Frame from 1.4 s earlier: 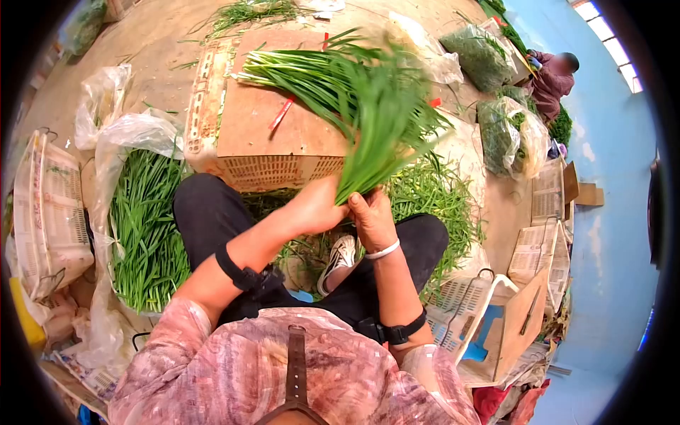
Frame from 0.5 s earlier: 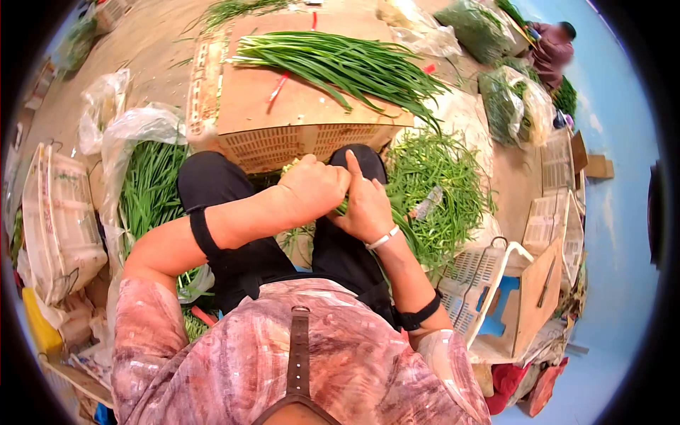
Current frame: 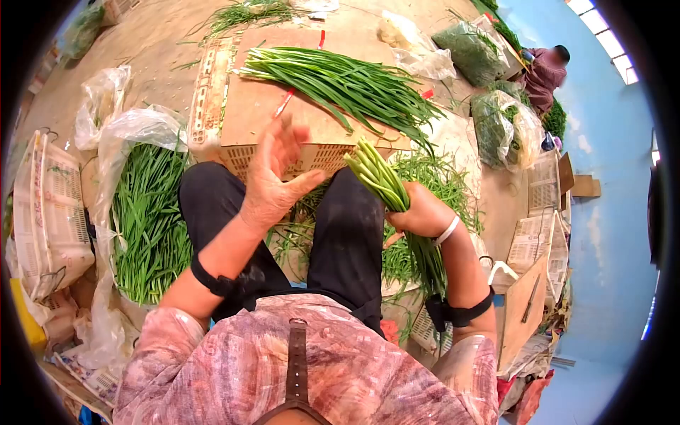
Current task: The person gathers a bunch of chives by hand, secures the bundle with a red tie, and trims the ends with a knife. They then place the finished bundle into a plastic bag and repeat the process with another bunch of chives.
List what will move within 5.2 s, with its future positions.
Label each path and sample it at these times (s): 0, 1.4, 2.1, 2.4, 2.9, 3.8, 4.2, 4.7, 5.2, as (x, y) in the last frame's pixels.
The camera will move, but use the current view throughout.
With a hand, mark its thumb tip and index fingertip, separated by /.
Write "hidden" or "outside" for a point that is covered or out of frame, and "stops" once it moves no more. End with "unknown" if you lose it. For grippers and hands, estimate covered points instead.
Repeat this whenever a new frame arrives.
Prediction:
bunch of green chives: (412, 218) (350, 226) (326, 197) (361, 82) (315, 49) (305, 60) (318, 67) stops
left hand: (332, 184)/(308, 123) (341, 186)/(347, 167) (311, 164)/(314, 161) (285, 110)/(282, 100) (291, 81)/(292, 90) (288, 87)/(295, 93) (296, 86)/(298, 96) (257, 45)/(254, 37) (260, 49)/(274, 37)
right hand: (390, 210)/(391, 196) (328, 155)/(327, 142) (331, 214)/(339, 179) (366, 97)/(368, 78) (313, 47)/(310, 38) (311, 56)/(288, 41) (287, 77)/(293, 45) stops

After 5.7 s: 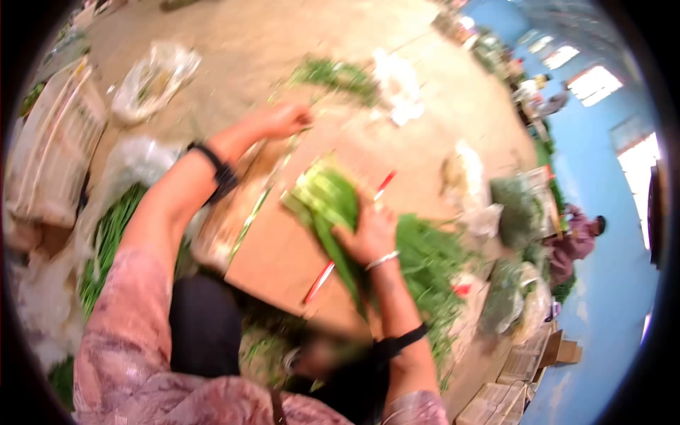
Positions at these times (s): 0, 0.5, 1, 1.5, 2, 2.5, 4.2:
bunch of green chives: hidden hidden hidden hidden hidden (95, 304) (95, 287)
single chive stalk: (306, 138) (265, 104) (84, 244) hidden hidden hidden hidden
left hand: (298, 127)/(304, 122) (238, 118)/(240, 101) (86, 283)/(85, 270) (78, 283)/(68, 274) (85, 282)/(84, 279) (96, 296)/(91, 286) (100, 293)/(98, 280)
right hand: (336, 228)/(364, 189) (337, 225)/(363, 184) (355, 204)/(369, 162) (102, 300)/(94, 289) (96, 314)/(79, 292) (99, 320)/(92, 314) (71, 303)/(58, 288)

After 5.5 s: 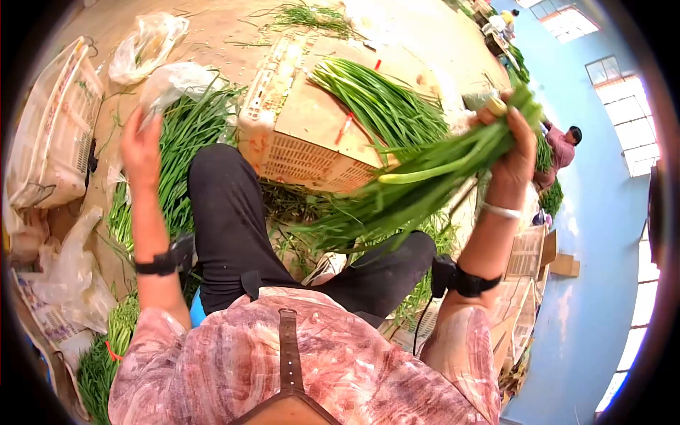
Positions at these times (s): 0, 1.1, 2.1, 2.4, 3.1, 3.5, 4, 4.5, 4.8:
bunch of green chives: (430, 175) (370, 184) (260, 184) (234, 199) (232, 196) (234, 196) (227, 198) stops
left hand: (156, 117)/(148, 104) (325, 239)/(331, 229) (233, 246)/(239, 226) (201, 259)/(212, 240) (196, 257)/(208, 244) (197, 250)/(200, 254) (188, 257)/(203, 243) stops
right hand: (512, 108)/(500, 90) (459, 173)/(440, 148) (376, 189)/(369, 181) (413, 201)/(415, 197) (383, 178)/(380, 179) (346, 198)/(351, 185) (313, 211)/(307, 212) (290, 216)/(290, 184) (299, 214)/(296, 215)

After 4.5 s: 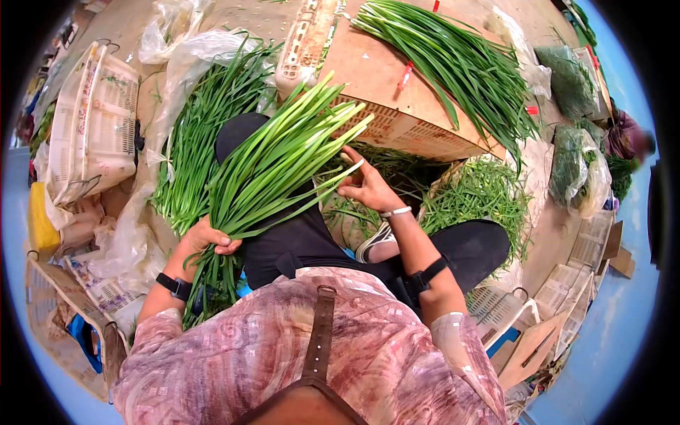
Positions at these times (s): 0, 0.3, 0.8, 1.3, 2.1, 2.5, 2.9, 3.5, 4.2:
bunch of green chives: (268, 175) (265, 173) (270, 175) (277, 153) (278, 165) (255, 132) (249, 134) (250, 140) (267, 174)
left hand: (225, 240)/(244, 221) (224, 243)/(245, 222) (241, 241)/(247, 227) (220, 213)/(221, 189) (228, 215)/(228, 188) (198, 192)/(191, 165) (208, 197)/(209, 163) (214, 193)/(211, 161) (222, 189)/(213, 159)
right hand: (341, 186)/(341, 149) (351, 185)/(347, 185) (368, 129)/(382, 105) (377, 130)/(376, 116) (436, 163)/(440, 158) (361, 139)/(364, 118) (371, 180)/(364, 163) (408, 153)/(407, 143) (374, 198)/(371, 192)

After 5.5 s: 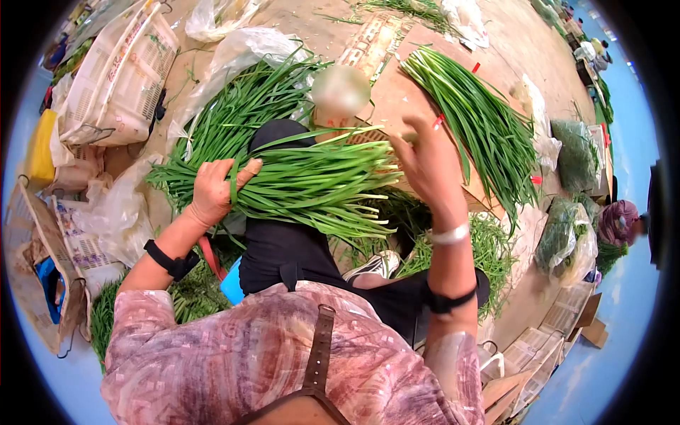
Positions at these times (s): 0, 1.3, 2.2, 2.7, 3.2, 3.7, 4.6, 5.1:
bunch of green chives: (292, 186) (302, 182) (277, 172) (274, 174) (397, 173) (436, 252) (441, 219) (405, 202)
left hand: (244, 180)/(260, 159) (250, 178)/(268, 156) (261, 141)/(299, 140) (250, 146)/(287, 128) (353, 170)/(396, 125) (388, 152)/(412, 121) (434, 163)/(466, 106) (467, 200)/(472, 185)
right hand: (390, 137)/(404, 131) (376, 143)/(386, 107) (317, 250)/(341, 189) (333, 243)/(345, 194) (499, 253)/(509, 226) (509, 259)/(510, 257) (518, 204)/(518, 203) (470, 149)/(471, 133)

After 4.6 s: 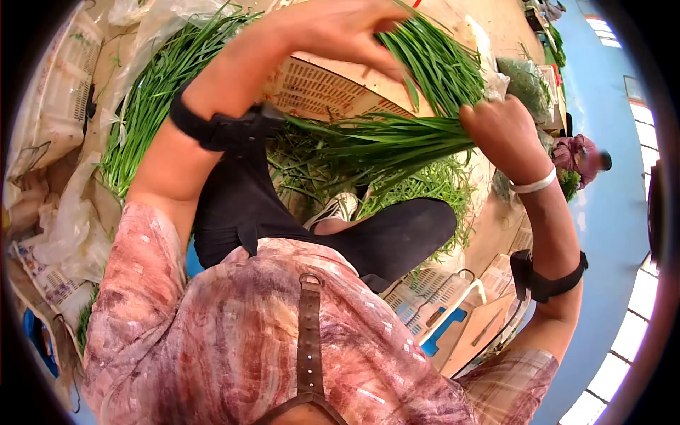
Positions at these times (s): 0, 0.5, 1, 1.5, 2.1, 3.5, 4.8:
bunch of green chives: (398, 143) (358, 126) (336, 52) (456, 16) (413, 33) hidden hidden
bunch of green chives: hidden hidden hidden hidden hidden (137, 157) (129, 145)
left hand: (385, 80)/(413, 24) (426, 115)/(428, 101) (361, 33)/(351, 31) outside/(431, 10) (377, 22)/(369, 22) (149, 205)/(143, 200) (117, 177)/(109, 170)
right hand: (478, 121)/(478, 120) (422, 65)/(421, 50) (330, 105)/(375, 49) (476, 33)/(465, 5) (419, 35)/(411, 6) (134, 192)/(113, 192) (113, 176)/(102, 160)

